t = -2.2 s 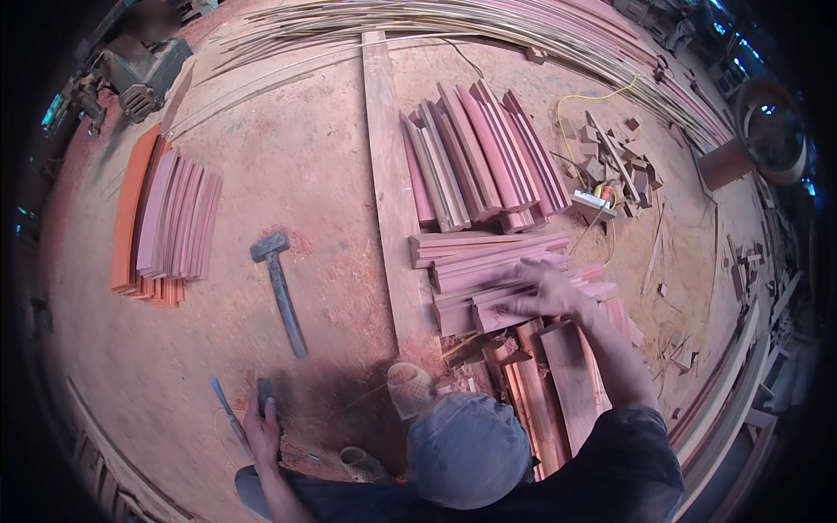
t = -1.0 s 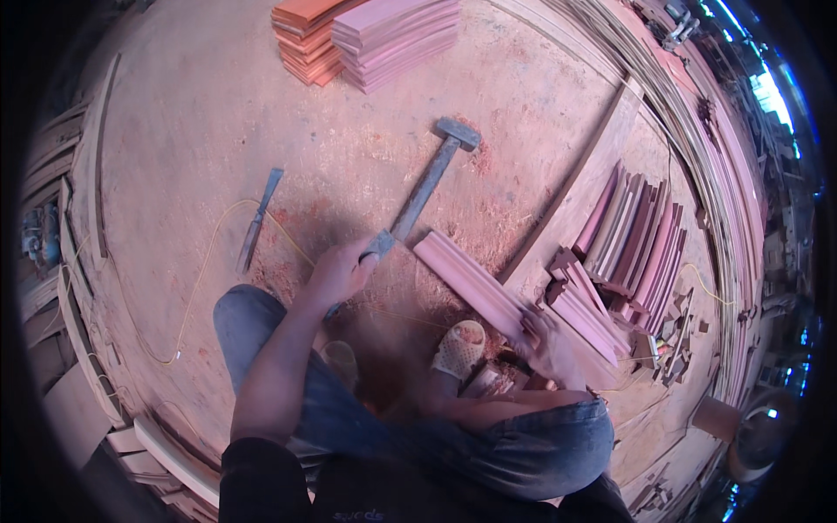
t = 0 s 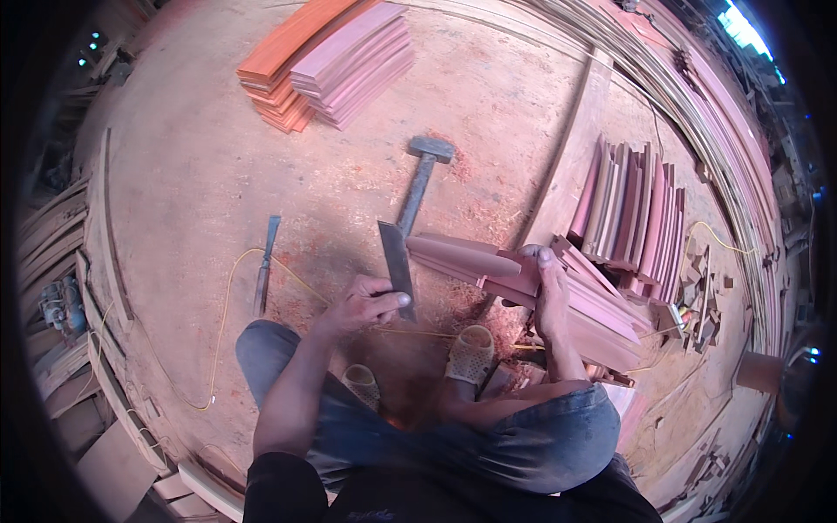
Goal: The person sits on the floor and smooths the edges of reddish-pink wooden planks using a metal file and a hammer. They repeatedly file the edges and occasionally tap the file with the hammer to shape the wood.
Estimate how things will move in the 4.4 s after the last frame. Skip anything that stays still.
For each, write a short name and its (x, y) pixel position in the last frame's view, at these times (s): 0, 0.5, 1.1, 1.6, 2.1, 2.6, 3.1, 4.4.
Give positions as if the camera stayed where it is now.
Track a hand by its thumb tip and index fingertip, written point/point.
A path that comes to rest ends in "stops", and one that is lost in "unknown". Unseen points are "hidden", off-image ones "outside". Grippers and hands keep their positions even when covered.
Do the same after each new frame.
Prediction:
reddish-pink grooved wooden plank: (484, 268) (492, 276) stops
flat metal file blade: (398, 269) (403, 247) (404, 232) (417, 235) (463, 263) (419, 231) (465, 253) (412, 232)
left hand: (404, 296)/(406, 306) (398, 274)/(409, 257) (404, 238)/(413, 217) (417, 239)/(419, 223) (458, 273)/(460, 254) (416, 239)/(419, 224) (465, 264)/(463, 253) (410, 240)/(413, 230)
right hand: (543, 252)/(523, 253) (546, 305)/(539, 275) (554, 285)/(544, 278) (557, 301)/(551, 292) (548, 307)/(542, 299) (558, 296)/(551, 287) (558, 296)/(553, 288) (545, 306)/(540, 298)

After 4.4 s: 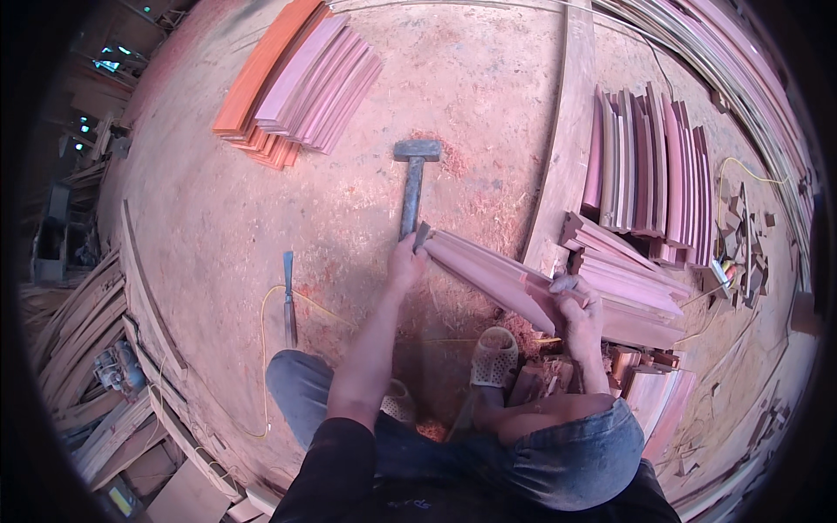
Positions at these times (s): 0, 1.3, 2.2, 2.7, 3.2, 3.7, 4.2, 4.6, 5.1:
reddish-pink grooved wooden plank: (498, 278) (486, 290) (487, 287) (484, 291) (481, 290) (479, 289) (480, 292) (480, 285) (481, 295)
flat metal file blade: (420, 239) (452, 285) (420, 257) (411, 267) (412, 257) (451, 303) (417, 258) stops
left hand: (419, 248)/(420, 236) (454, 293)/(457, 282) (424, 263)/(424, 252) (422, 270)/(426, 262) (417, 259)/(417, 256) (457, 316)/(467, 302) (418, 261)/(419, 260) (481, 340)/(486, 324) (417, 256)/(418, 253)
right hand: (558, 300)/(551, 293) (546, 314)/(534, 308) (550, 314)/(540, 308) (542, 314)/(531, 309) (546, 324)/(535, 319) (541, 315)/(531, 311) (539, 325)/(529, 322) (540, 316)/(529, 313) (537, 328)/(528, 326)

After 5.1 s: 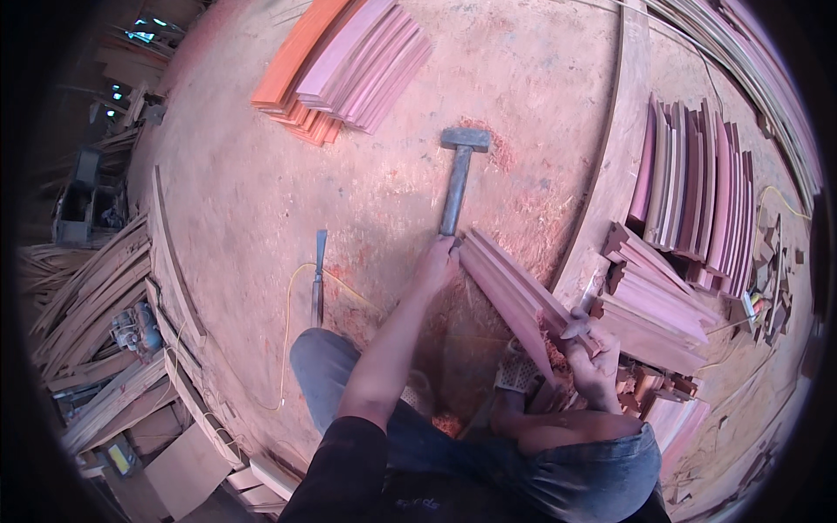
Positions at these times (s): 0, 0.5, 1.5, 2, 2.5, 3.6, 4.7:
flat metal file blade: (454, 245) (508, 319) (461, 259) (454, 248) (456, 268) (441, 260) (471, 279)
left hand: (455, 248)/(456, 245) (501, 312)/(503, 308) (463, 259)/(465, 252) (455, 253)/(454, 253) (469, 278)/(470, 277) (458, 257)/(459, 254) (470, 279)/(471, 273)
right hand: (571, 341)/(563, 338) (568, 333)/(561, 332) (579, 343)/(571, 341) (568, 339)/(562, 343) (566, 335)/(557, 324) stops

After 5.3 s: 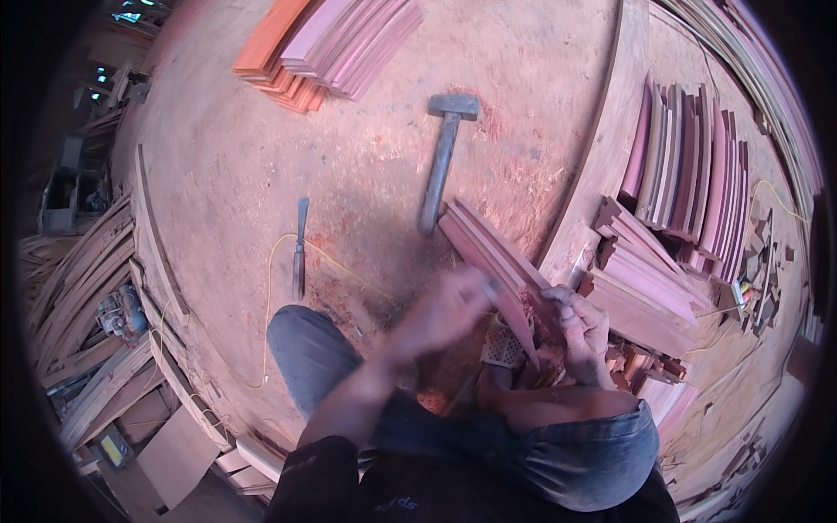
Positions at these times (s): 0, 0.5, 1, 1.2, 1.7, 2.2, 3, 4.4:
reddish-pink grooved wooden plank: (504, 268) (502, 269) (502, 271) (498, 273) (495, 276) (495, 278) (513, 272) (531, 264)
flat metal file blade: (488, 289) (480, 285) (472, 282) (468, 280) (459, 280) (486, 309) hidden (488, 240)
left hand: (484, 286)/(486, 279) (493, 295)/(494, 289) (496, 305)/(496, 299) (479, 293)/(479, 286) (478, 285)/(476, 280) (484, 307)/(485, 302) (477, 262)/(480, 255) (483, 263)/(492, 237)
right hand: (562, 308)/(547, 298) (563, 309)/(547, 298) (558, 308)/(540, 299) (554, 307)/(535, 298) (547, 312)/(532, 299) (540, 312)/(529, 300) (578, 298)/(555, 289) (608, 286)/(585, 274)

